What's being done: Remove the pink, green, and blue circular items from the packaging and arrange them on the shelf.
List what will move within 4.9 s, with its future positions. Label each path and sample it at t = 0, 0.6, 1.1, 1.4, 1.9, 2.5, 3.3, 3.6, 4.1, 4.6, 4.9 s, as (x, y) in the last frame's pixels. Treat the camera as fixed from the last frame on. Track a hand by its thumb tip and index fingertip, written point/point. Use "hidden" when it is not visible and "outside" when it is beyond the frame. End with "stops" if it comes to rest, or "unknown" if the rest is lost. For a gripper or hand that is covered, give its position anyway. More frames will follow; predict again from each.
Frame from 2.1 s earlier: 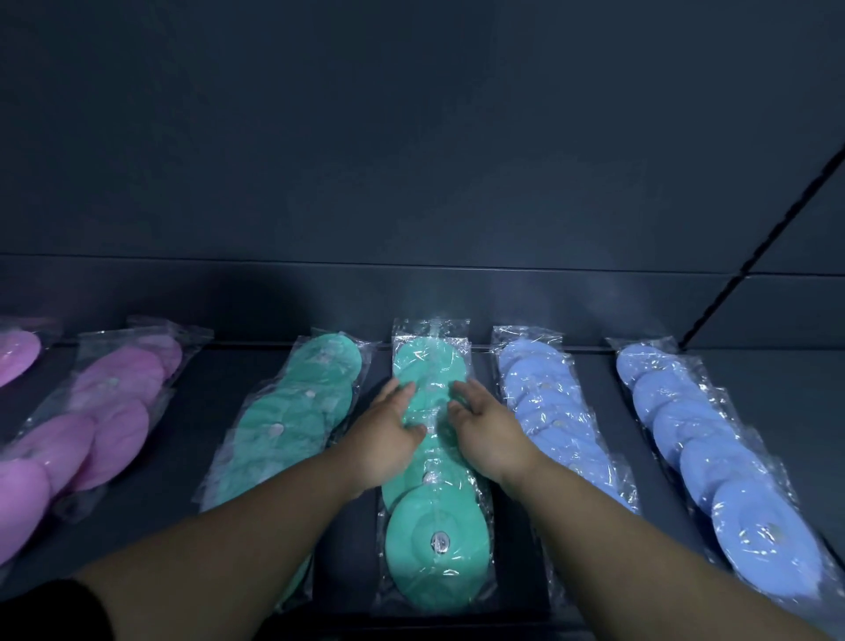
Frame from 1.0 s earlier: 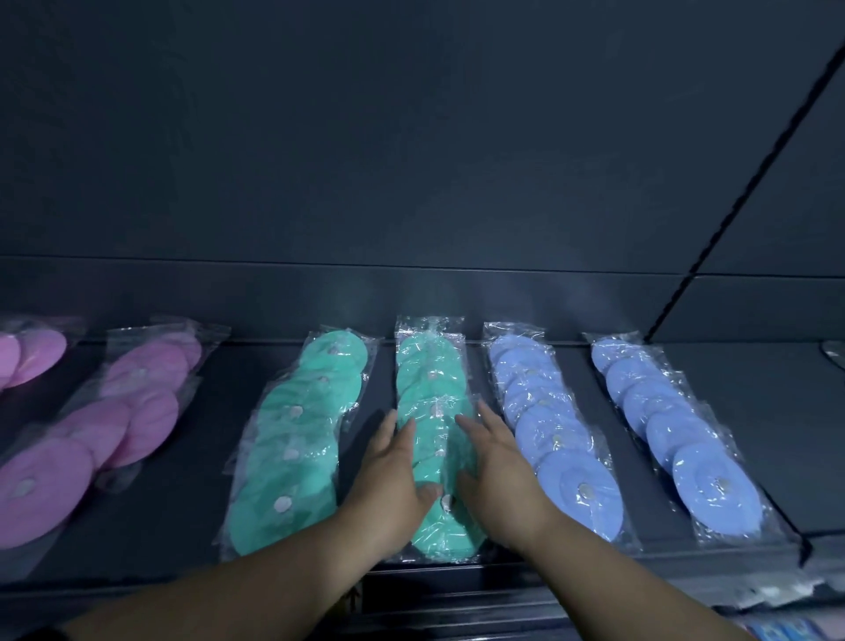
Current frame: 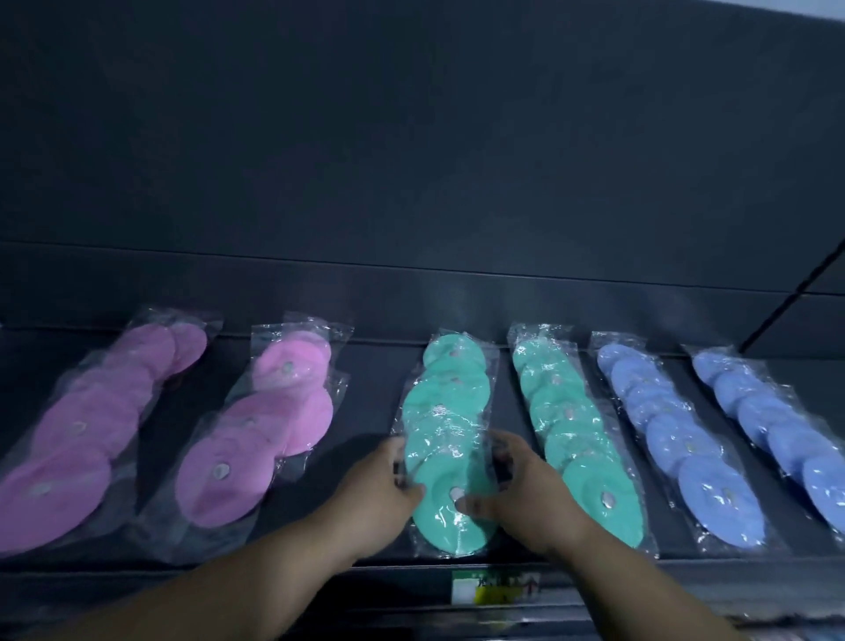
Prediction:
green drain cover in clear bag: (454, 500) (455, 505) (461, 516) (461, 516) (461, 516) (461, 516) (461, 516) (461, 516) (459, 509) (466, 509) (462, 500)
left hand: (424, 485)/(420, 448) (431, 448)/(413, 399) (458, 417)/(422, 383) (444, 367)/(412, 342) (438, 366)/(432, 360) (438, 371)/(424, 347) (425, 413)/(408, 380) (443, 452)/(420, 397) (451, 493)/(422, 415) (461, 509)/(429, 429) (455, 504)/(423, 442)
right hand: (452, 505)/(480, 431) (449, 464)/(499, 411) (465, 420)/(485, 390) (476, 384)/(480, 367) (469, 366)/(480, 347) (471, 373)/(476, 352) (488, 410)/(482, 392) (474, 437)/(486, 402) (473, 486)/(496, 441) (475, 513)/(495, 447) (462, 502)/(492, 436)

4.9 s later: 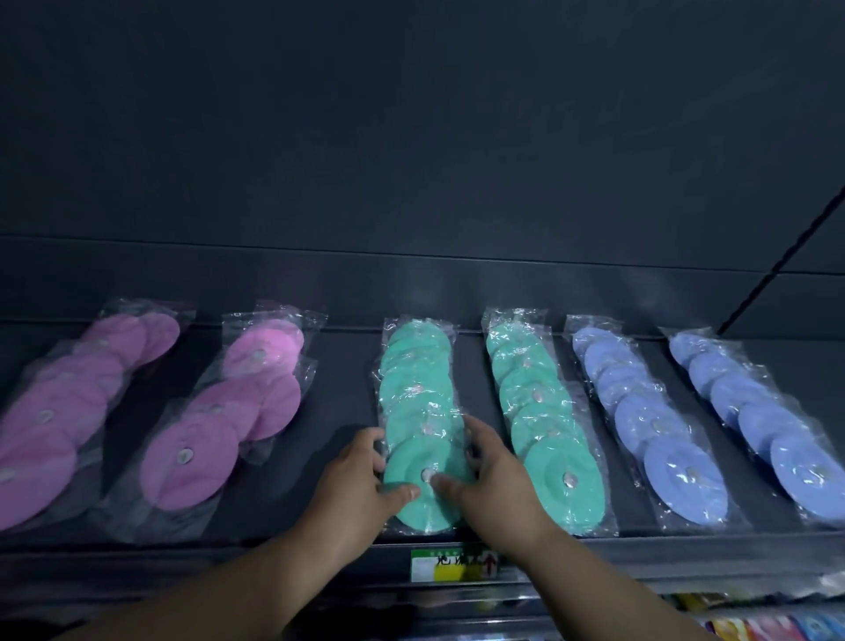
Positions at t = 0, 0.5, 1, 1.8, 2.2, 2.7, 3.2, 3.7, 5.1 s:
left hand: (419, 485)/(389, 426) (422, 456)/(394, 398) (396, 406)/(357, 372) (406, 376)/(379, 349) (417, 455)/(388, 391) (428, 528)/(389, 431) (439, 509)/(401, 440) (435, 485)/(391, 430) (392, 397)/(367, 355)
right hand: (425, 482)/(458, 418) (438, 499)/(446, 437) (448, 430)/(459, 394) (439, 381)/(452, 353) (433, 450)/(443, 400) (440, 511)/(455, 414) (439, 497)/(455, 415) (436, 485)/(450, 416) (439, 393)/(456, 357)

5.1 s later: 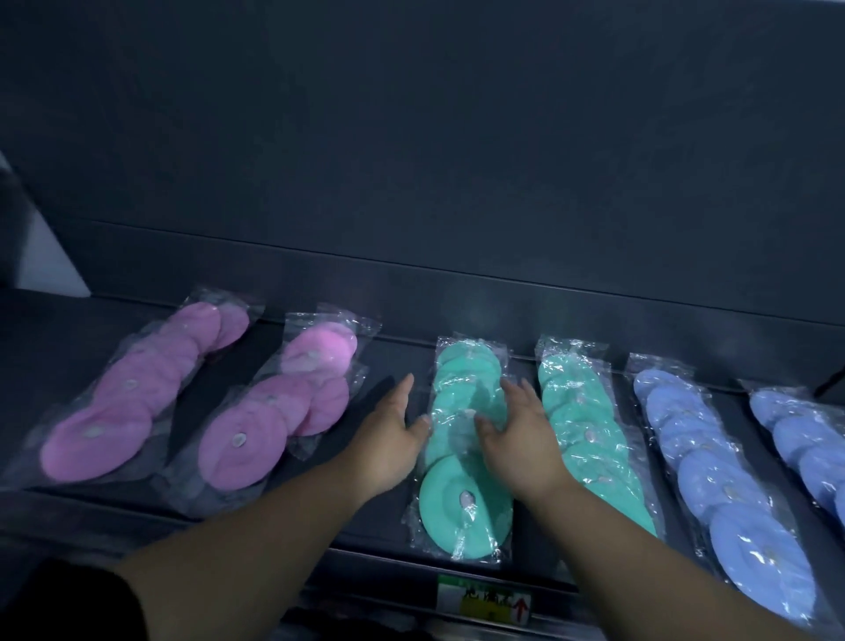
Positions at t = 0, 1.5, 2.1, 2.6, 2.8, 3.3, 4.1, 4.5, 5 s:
pair of bagged pink drain covers: (248, 434) (245, 438) (274, 420) (321, 447) (311, 441) (274, 444) (271, 428) (264, 444) (256, 442)
pink drain cover in clear bag: (321, 402) (321, 402) (321, 402) (314, 397) (308, 395) (291, 378) (278, 375) stops
left hand: (431, 411)/(412, 366) (255, 420)/(254, 387) (265, 381)/(273, 368) (280, 387)/(270, 369) (272, 384)/(273, 380) (242, 368)/(244, 388) (259, 416)/(253, 403) (263, 424)/(246, 373) (266, 395)/(258, 356)
right hand: (480, 414)/(501, 380) (273, 435)/(322, 397) (291, 420)/(299, 421) (337, 442)/(352, 446) (324, 439)/(336, 438) (291, 438)/(321, 430) (278, 408)/(323, 401) (259, 451)/(311, 428) (271, 437)/(299, 406)

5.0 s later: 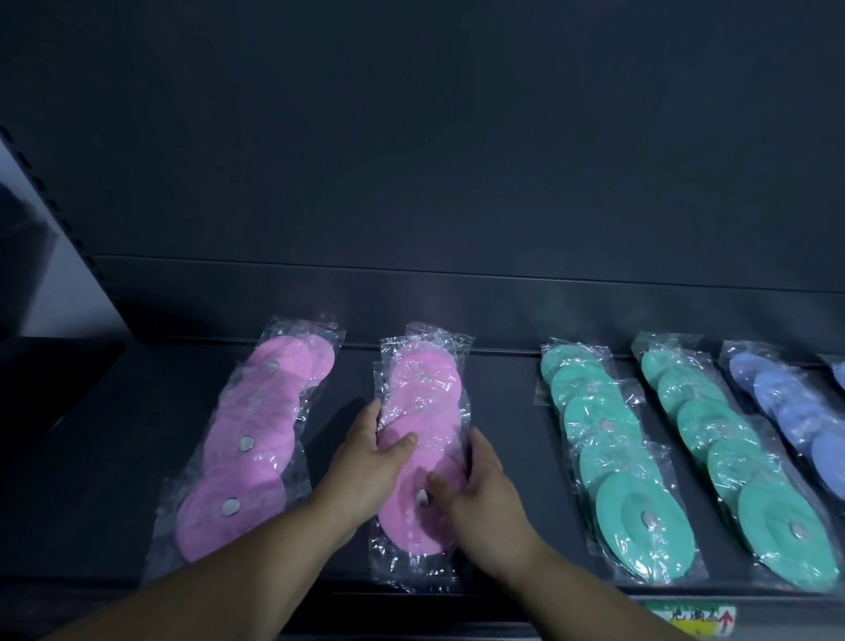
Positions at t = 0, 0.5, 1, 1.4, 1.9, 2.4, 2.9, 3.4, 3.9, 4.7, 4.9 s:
left hand: (415, 435)/(383, 391) (407, 365)/(375, 347) (422, 379)/(416, 366) (418, 379)/(413, 358) (393, 382)/(370, 355) (396, 416)/(366, 384) (409, 470)/(392, 401) (392, 416)/(366, 378) (389, 377)/(361, 353) (378, 391)/(362, 377) (382, 416)/(364, 395)
right hand: (433, 480)/(447, 441) (452, 379)/(457, 378) (445, 367)/(447, 345) (440, 374)/(433, 361) (460, 381)/(464, 361) (452, 414)/(469, 390) (429, 485)/(462, 433) (446, 424)/(446, 403) (452, 380)/(449, 381) (459, 388)/(452, 385) (458, 432)/(451, 424)

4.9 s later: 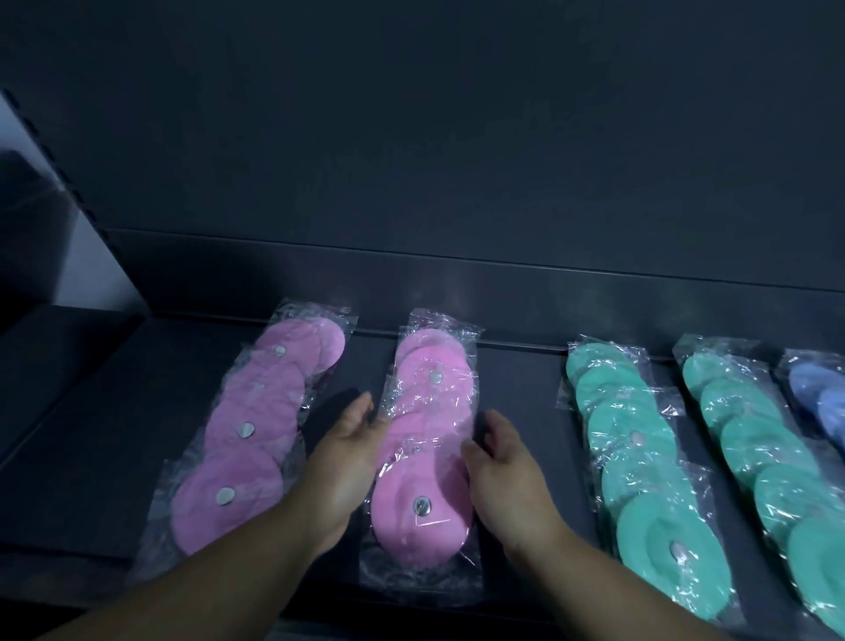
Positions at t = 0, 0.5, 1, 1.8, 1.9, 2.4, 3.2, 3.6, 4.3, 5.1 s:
pair of bagged pink drain covers: (421, 497) (425, 499) (424, 498) (450, 474) stops
pink drain cover in clear bag: (226, 498) (226, 498) (226, 498) (217, 509) (220, 507) (194, 494) (215, 486) (217, 464) (221, 489) (231, 493)
pink drain cover in clear bag: (264, 386) (264, 386) (264, 386) (264, 386) (264, 386) (264, 386) (264, 386) (264, 386) (264, 386) (245, 386)
left hand: (386, 413)/(371, 388) (402, 477)/(378, 425) (390, 473)/(372, 403) (206, 519)/(193, 414) (201, 524)/(194, 420) (204, 450)/(213, 415) (204, 436)/(190, 417) (194, 431)/(188, 438) (201, 444)/(194, 460) (222, 366)/(228, 366)
right hand: (469, 435)/(461, 426) (436, 503)/(477, 438) (438, 483)/(475, 419) (242, 502)/(291, 439) (264, 500)/(295, 448) (240, 438)/(245, 407) (279, 438)/(301, 420) (257, 431)/(285, 447) (264, 466)/(291, 462) (297, 377)/(290, 390)

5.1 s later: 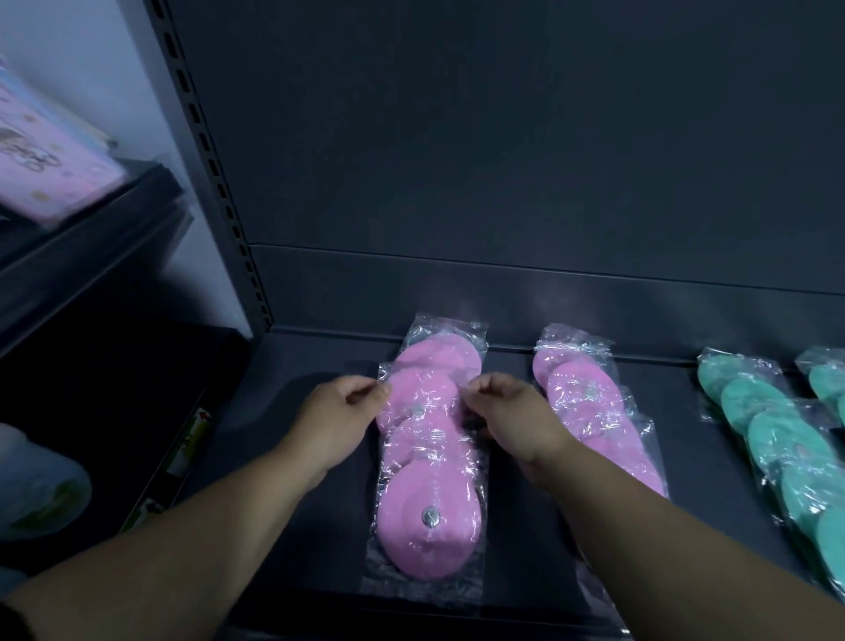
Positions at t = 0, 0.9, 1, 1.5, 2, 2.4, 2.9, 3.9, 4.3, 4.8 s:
pink drain cover in clear bag: (419, 407) (422, 413) (423, 413) (437, 413) (437, 413) (437, 413) (437, 413) (446, 418) stops
left hand: (386, 386)/(386, 386) (395, 357)/(401, 369) (403, 364)/(399, 370) (404, 371)/(376, 362) (423, 371)/(401, 356) (421, 373)/(418, 351) (400, 409)/(396, 393) (424, 419)/(418, 383) (420, 422)/(417, 391) (414, 438)/(393, 386)
right hand: (462, 396)/(462, 409) (455, 417)/(461, 431) (456, 418)/(468, 438) (462, 389)/(463, 407) (462, 376)/(480, 379) (462, 379)/(471, 380) (490, 405)/(505, 397) (474, 456)/(485, 408) (463, 456)/(470, 412) (472, 469)/(494, 413)

